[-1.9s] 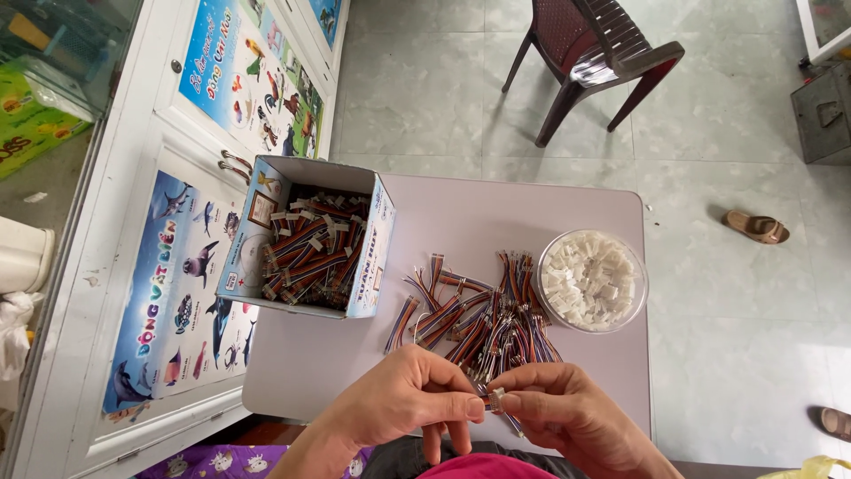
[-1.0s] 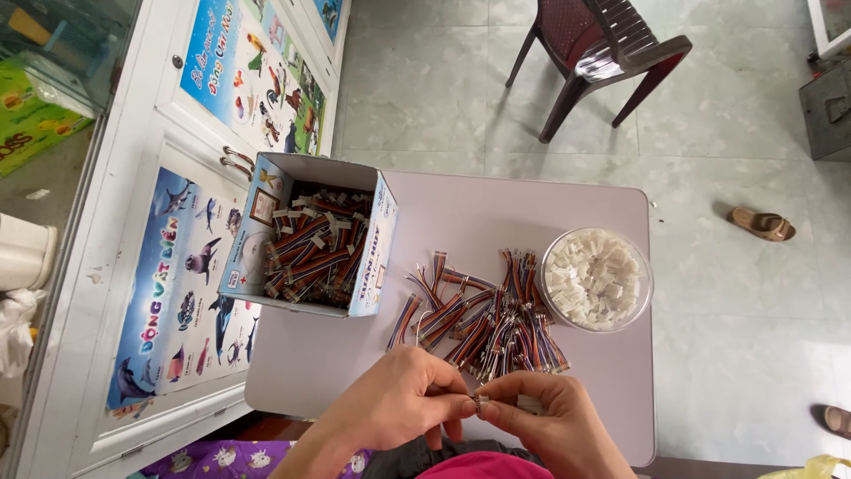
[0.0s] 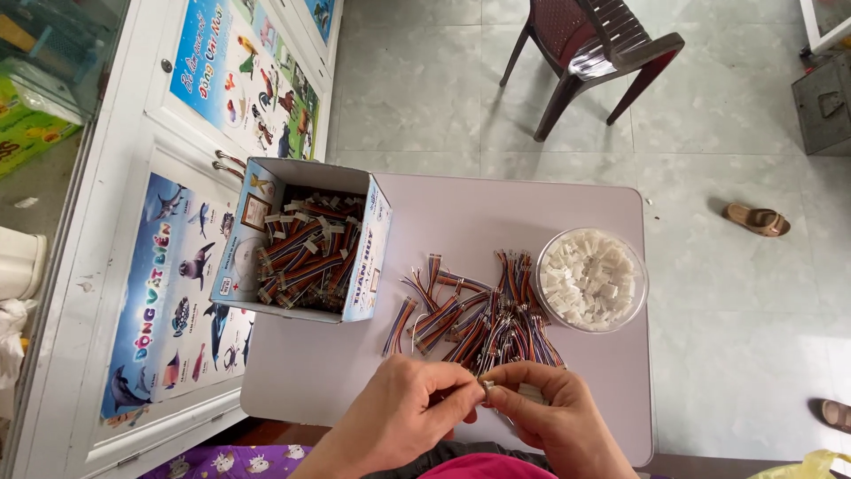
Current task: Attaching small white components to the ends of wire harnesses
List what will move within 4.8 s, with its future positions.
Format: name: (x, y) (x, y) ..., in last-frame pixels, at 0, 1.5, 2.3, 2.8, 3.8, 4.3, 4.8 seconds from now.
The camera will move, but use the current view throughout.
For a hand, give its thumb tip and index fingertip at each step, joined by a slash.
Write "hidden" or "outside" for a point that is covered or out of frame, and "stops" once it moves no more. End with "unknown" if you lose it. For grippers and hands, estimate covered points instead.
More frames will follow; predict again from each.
multicolored wire harness: hidden hidden (464, 345) (467, 381) (472, 369) (486, 396) (483, 396)
handful of white connectors: (529, 391) (596, 360) hidden hidden (536, 385) (532, 394) (529, 386)
left hand: (478, 390)/(472, 418) (447, 330)/(439, 340) (466, 374)/(450, 381) (468, 349)/(486, 345) (487, 366)/(487, 387) (498, 405)/(494, 431) (487, 404)/(497, 413)
right hand: (488, 390)/(481, 389) (591, 323)/(565, 326) (461, 386)/(448, 398) (468, 421)/(492, 449) (531, 371)/(501, 339) (516, 359)/(497, 355) (502, 398)/(492, 380)

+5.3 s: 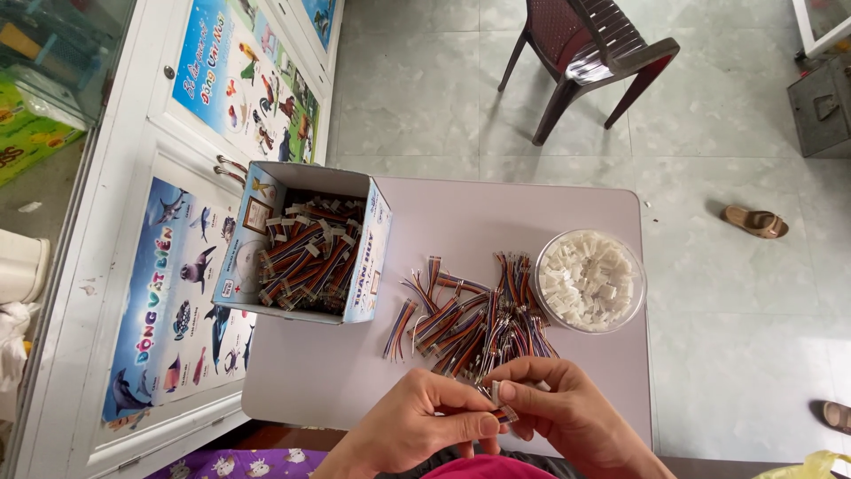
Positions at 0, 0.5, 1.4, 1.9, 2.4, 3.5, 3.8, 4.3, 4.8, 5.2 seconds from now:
multicolored wire harness: (489, 416) (482, 409) (475, 394) (474, 383) (474, 379) (464, 390) (460, 396) hidden hidden hidden
small white connector: (496, 391) (503, 393) (501, 393) (494, 384) (493, 369) (480, 390) (473, 398) hidden hidden hidden
handful of white connectors: (536, 389) (539, 388) (539, 386) (539, 384) (537, 374) (521, 397) (515, 404) hidden hidden hidden
left hand: (502, 426)/(503, 441) (494, 418)/(495, 433) (490, 406)/(484, 419) (486, 387)/(481, 408) (484, 364)/(485, 387) (472, 395)/(458, 421) (465, 402)/(451, 431) (342, 266)/(330, 238) (457, 350)/(449, 364) (485, 370)/(497, 365)
right hand: (498, 388)/(488, 385) (508, 394)/(489, 385) (504, 399)/(487, 386) (492, 389)/(482, 387) (495, 374)/(485, 369) (479, 395)/(472, 391) (471, 402)/(462, 394) (554, 333)/(532, 332) (514, 350)/(493, 348) (483, 393)/(483, 416)

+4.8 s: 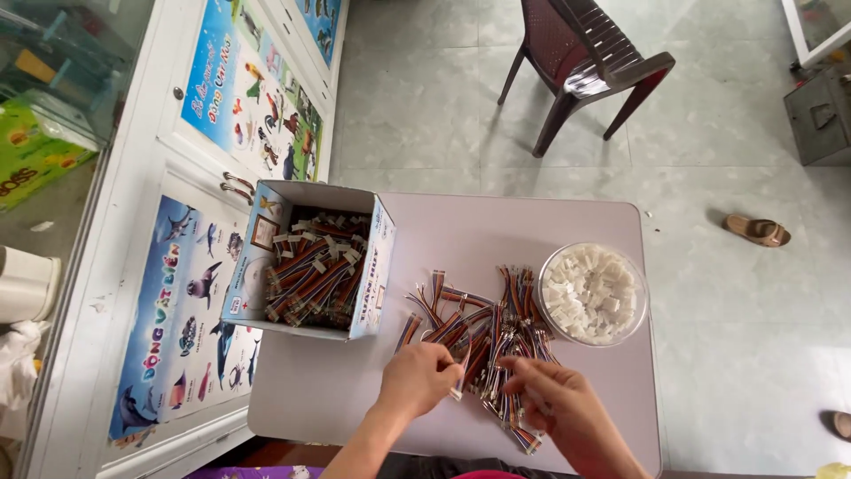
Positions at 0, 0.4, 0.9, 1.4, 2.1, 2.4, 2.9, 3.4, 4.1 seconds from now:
multicolored wire harness: (461, 369) (476, 363) (479, 403) (498, 429) (484, 377) (498, 410) (498, 411) (492, 437) (498, 421)
small white connector: hidden hidden hidden hidden hidden hidden (499, 395) (517, 424) (516, 411)
left hand: (461, 364)/(453, 378) (489, 386)/(502, 381) (498, 384)/(511, 383) (521, 418)/(519, 439) (495, 377)/(507, 382) (507, 415)/(514, 428) (512, 420)/(518, 427) (518, 452)/(532, 446) (510, 428)/(507, 447)
right hand: (518, 365)/(497, 362) (488, 409)/(488, 433) (518, 367)/(500, 395) (520, 369)/(493, 397) (521, 374)/(502, 355) (511, 393)/(500, 382) (511, 407)/(501, 387) (517, 434)/(498, 423) (525, 420)/(508, 401)

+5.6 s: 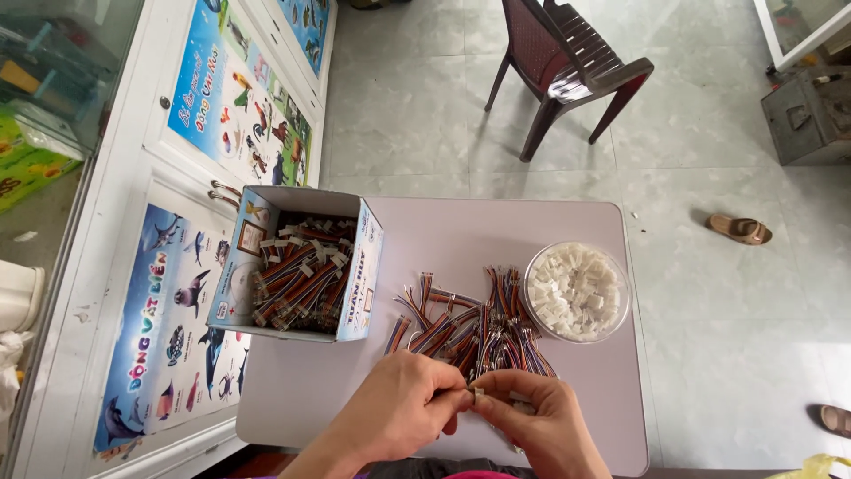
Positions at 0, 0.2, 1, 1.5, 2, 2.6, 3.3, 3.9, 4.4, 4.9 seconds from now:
multicolored wire harness: hidden hidden hidden (435, 373) (478, 333) (458, 373) (474, 395) (471, 374) (482, 402) (477, 403)
small white connector: hidden hidden hidden hidden hidden hidden hidden hidden (528, 372) (493, 389)
handful of white connectors: hidden hidden (548, 391) hidden hidden hidden hidden (529, 393) (531, 407) (523, 390)
left hand: (468, 396)/(453, 424) (466, 392)/(458, 420) (430, 352)/(416, 352) (432, 347)/(427, 352) (469, 362)/(464, 344) (464, 352)/(477, 344) (496, 376)/(505, 394) (482, 373)/(494, 376) (495, 409)/(503, 421) (486, 408)/(490, 421)
right hand: (471, 398)/(472, 395) (475, 393)/(472, 388) (530, 344)/(505, 348) (456, 378)/(443, 393) (480, 366)/(470, 376) (481, 397)/(459, 410) (489, 355)/(480, 379) (511, 378)/(494, 358) (506, 369)/(487, 369) (496, 396)/(476, 356)

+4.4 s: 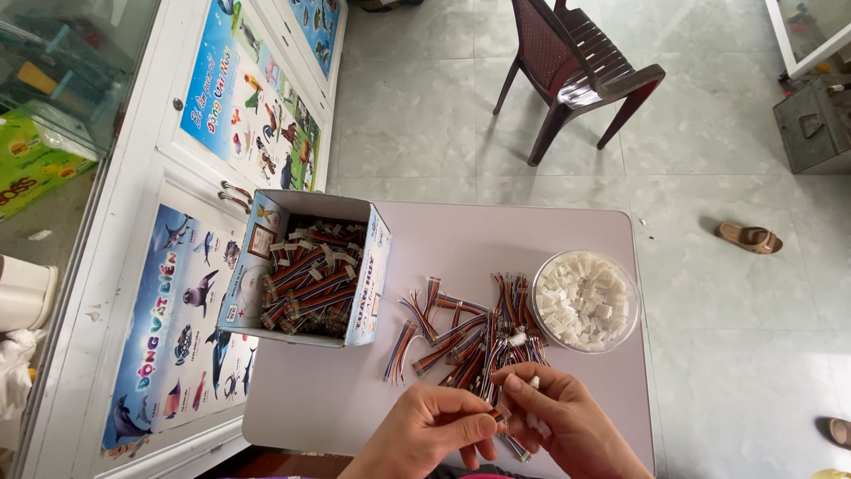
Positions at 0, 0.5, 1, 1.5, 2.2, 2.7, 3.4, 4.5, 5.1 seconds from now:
multicolored wire harness: (487, 416) (481, 416) (481, 415) (479, 419) (474, 407) (475, 402) (476, 408) (470, 395) (470, 383)
small white connector: (533, 385) (497, 401) (500, 408) (502, 415) (492, 406) (490, 395) (491, 399) (484, 391) (489, 386)
handful of white connectors: (536, 420) (528, 403) hidden hidden hidden hidden hidden hidden hidden
left hand: (500, 424)/(507, 436) (491, 422)/(495, 435) (494, 425)/(496, 439) (493, 433)/(488, 447) (490, 418)/(479, 437) (483, 402)/(485, 430) (478, 399)/(471, 433) (478, 397)/(459, 427) (471, 391)/(466, 384)
right hand: (511, 381)/(492, 381) (501, 408)/(480, 366) (506, 415)/(491, 408) (506, 419)/(490, 409) (497, 409)/(488, 404) (493, 401)/(486, 398) (493, 403)/(485, 403) (486, 398)/(479, 393) (490, 388)/(488, 381)

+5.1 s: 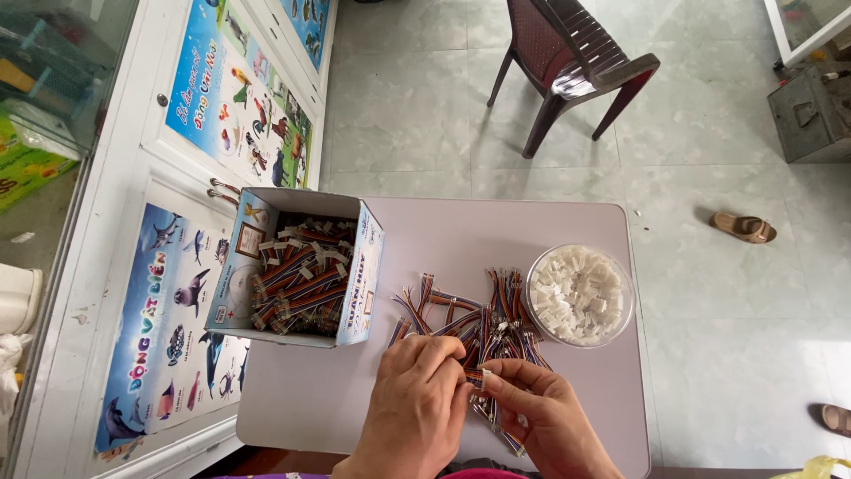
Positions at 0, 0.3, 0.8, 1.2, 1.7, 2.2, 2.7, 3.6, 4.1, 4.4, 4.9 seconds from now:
multicolored wire harness: hidden hidden hidden hidden (463, 348) (462, 373) (484, 418) (469, 385) (488, 412) (478, 410) (458, 413)
small white connector: hidden hidden hidden hidden hidden hidden hidden (506, 376) (489, 395) stops
handful of white connectors: hidden hidden hidden hidden (503, 408) hidden hidden (524, 402) (531, 425) (541, 420) hidden
left hand: (467, 385)/(462, 378) (470, 386)/(465, 383) (360, 292)/(349, 277) (434, 362)/(423, 346) (471, 363)/(462, 373) (464, 354)/(479, 348) (507, 403)/(512, 422) (474, 391)/(486, 403) (500, 419)/(505, 438) (490, 423)/(490, 442) (485, 408)/(485, 429)
right hand: (487, 381)/(485, 374) (481, 384)/(477, 379) (505, 327)/(500, 313) (501, 321)/(500, 314) (479, 382)/(461, 373) (469, 406)/(480, 430) (494, 364)/(484, 392) (504, 375)/(482, 352) (497, 399)/(479, 393) (504, 399)/(484, 385) (503, 402)/(485, 387)

